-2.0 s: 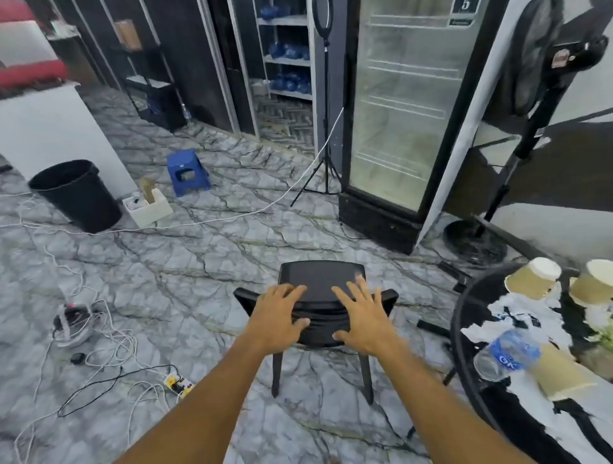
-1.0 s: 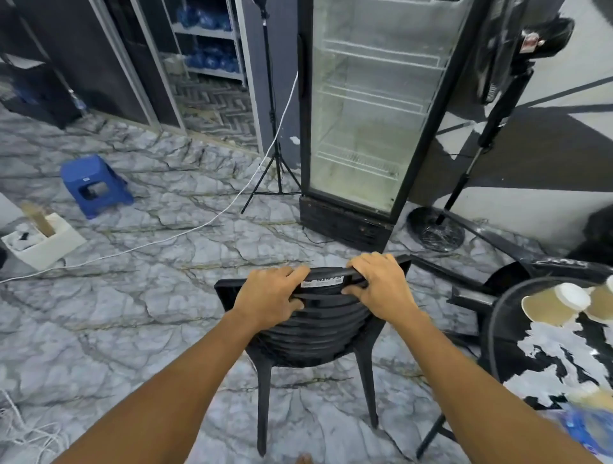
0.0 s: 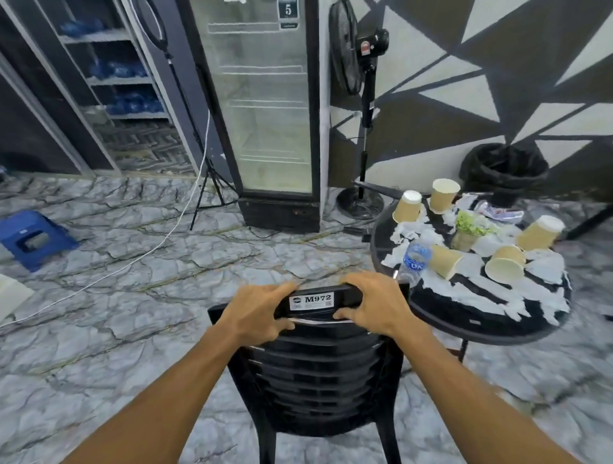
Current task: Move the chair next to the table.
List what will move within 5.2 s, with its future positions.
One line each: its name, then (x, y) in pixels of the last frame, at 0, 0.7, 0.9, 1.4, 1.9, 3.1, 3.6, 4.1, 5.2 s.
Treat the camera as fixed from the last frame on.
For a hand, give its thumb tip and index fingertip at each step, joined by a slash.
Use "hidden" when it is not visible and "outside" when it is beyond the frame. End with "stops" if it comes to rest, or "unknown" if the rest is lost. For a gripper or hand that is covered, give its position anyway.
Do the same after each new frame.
black plastic chair: (316, 378) (364, 434) (432, 462) outside outside outside outside outside outside
left hand: (299, 319)/(299, 279) (368, 374)/(360, 337) (442, 389)/(446, 342) outside outside (594, 354)/(564, 315) (568, 358)/(552, 328) (575, 405)/(564, 383) outside
right hand: (333, 321)/(340, 287) (437, 398)/(455, 377) (523, 432)/(554, 420) outside outside outside outside outside outside

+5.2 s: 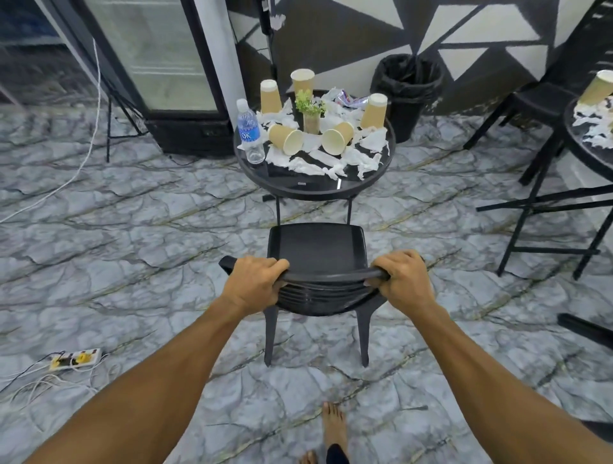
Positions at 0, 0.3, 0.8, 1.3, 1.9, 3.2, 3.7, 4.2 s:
black plastic chair: (318, 287) (315, 278) (321, 284) (308, 19) stops
left hand: (280, 274)/(277, 273) (297, 300)/(279, 284) (313, 284)/(300, 289) (457, 276)/(448, 265) (557, 222)/(545, 211) (470, 67)/(461, 67) (428, 47)/(423, 49) (393, 76)/(388, 78)
right hand: (364, 273)/(378, 273) (344, 294)/(365, 284) (357, 289)/(367, 278) (502, 298)/(511, 297) (606, 236)/(601, 232) (491, 66)/(485, 69) (443, 49)/(438, 53) (403, 78)/(399, 81)

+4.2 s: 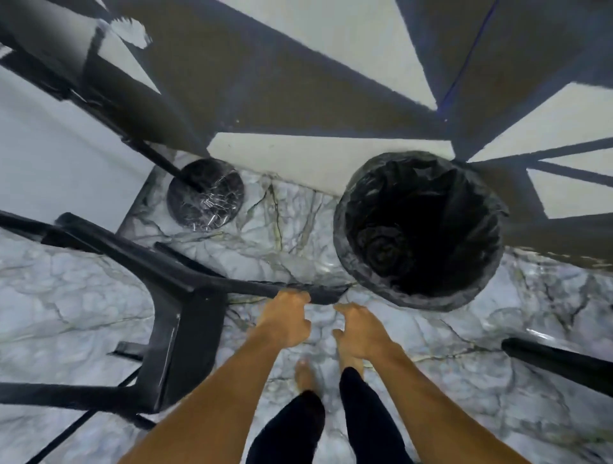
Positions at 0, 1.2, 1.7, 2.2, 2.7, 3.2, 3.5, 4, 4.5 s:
black plastic chair: (201, 306) (131, 290) (48, 287) (24, 300) (28, 277) (10, 278) (1, 278) (9, 285) (48, 305)
left hand: (305, 320)/(307, 300) outside outside outside outside outside outside outside outside
right hand: (335, 330)/(336, 308) (12, 259)/outside outside outside outside outside outside outside outside

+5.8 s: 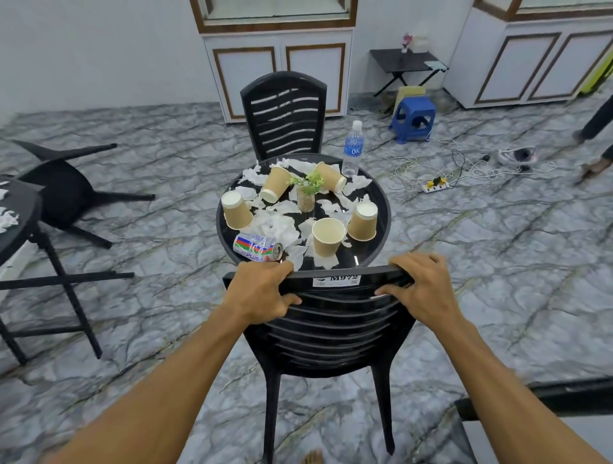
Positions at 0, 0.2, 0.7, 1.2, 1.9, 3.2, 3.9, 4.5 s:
black plastic chair: (324, 335) (327, 347) (342, 385) (358, 427) (354, 441) outside outside outside
left hand: (297, 302)/(282, 278) (304, 318)/(289, 299) (310, 385)/(295, 371) outside outside outside outside outside
right hand: (374, 292)/(390, 268) (381, 312)/(396, 286) (392, 374)/(404, 353) (439, 450)/(441, 454) (428, 446)/(434, 453) outside outside outside

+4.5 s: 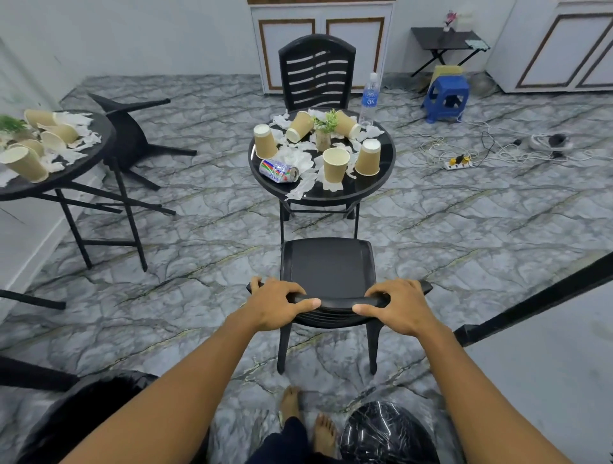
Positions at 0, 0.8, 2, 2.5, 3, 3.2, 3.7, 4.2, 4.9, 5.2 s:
black plastic chair: (328, 295) (317, 284) stops
left hand: (318, 296)/(306, 305) (168, 236)/(164, 225) (158, 120)/(156, 118) (171, 83)/(171, 83) (179, 54)/(178, 55) (177, 44)/(175, 47) (173, 29)/(172, 31) (152, 23)/(149, 28) (97, 30)/(95, 36) (83, 46)/(83, 51)
right hand: (354, 302)/(365, 303) (202, 230)/(213, 224) (173, 119)/(180, 119) (191, 80)/(198, 82) (196, 51)/(201, 54) (193, 39)/(198, 42) (185, 24)/(190, 26) (163, 18)/(166, 21) (101, 25)/(102, 29) (88, 44)/(89, 49)

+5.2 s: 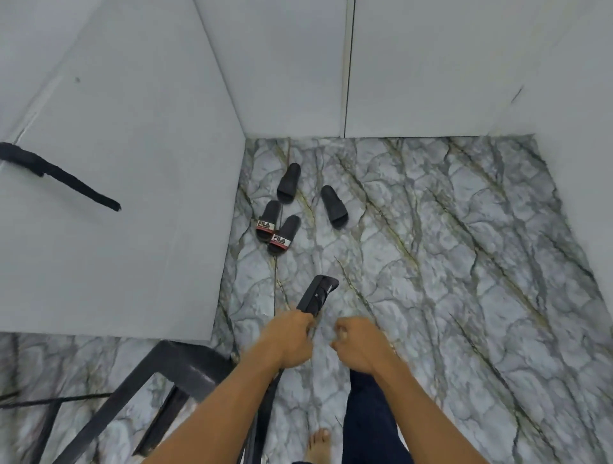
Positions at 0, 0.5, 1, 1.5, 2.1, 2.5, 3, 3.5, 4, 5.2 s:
black plastic chair: (211, 378) (226, 371) (217, 399) (152, 443) outside outside outside outside outside outside
left hand: (310, 338)/(309, 327) (321, 277)/(318, 270) (306, 288)/(308, 285) (43, 462)/(74, 418) outside outside outside outside outside outside
right hand: (333, 341)/(335, 334) (329, 283)/(327, 265) (326, 292)/(316, 274) (172, 385)/(195, 351) outside outside outside outside outside outside

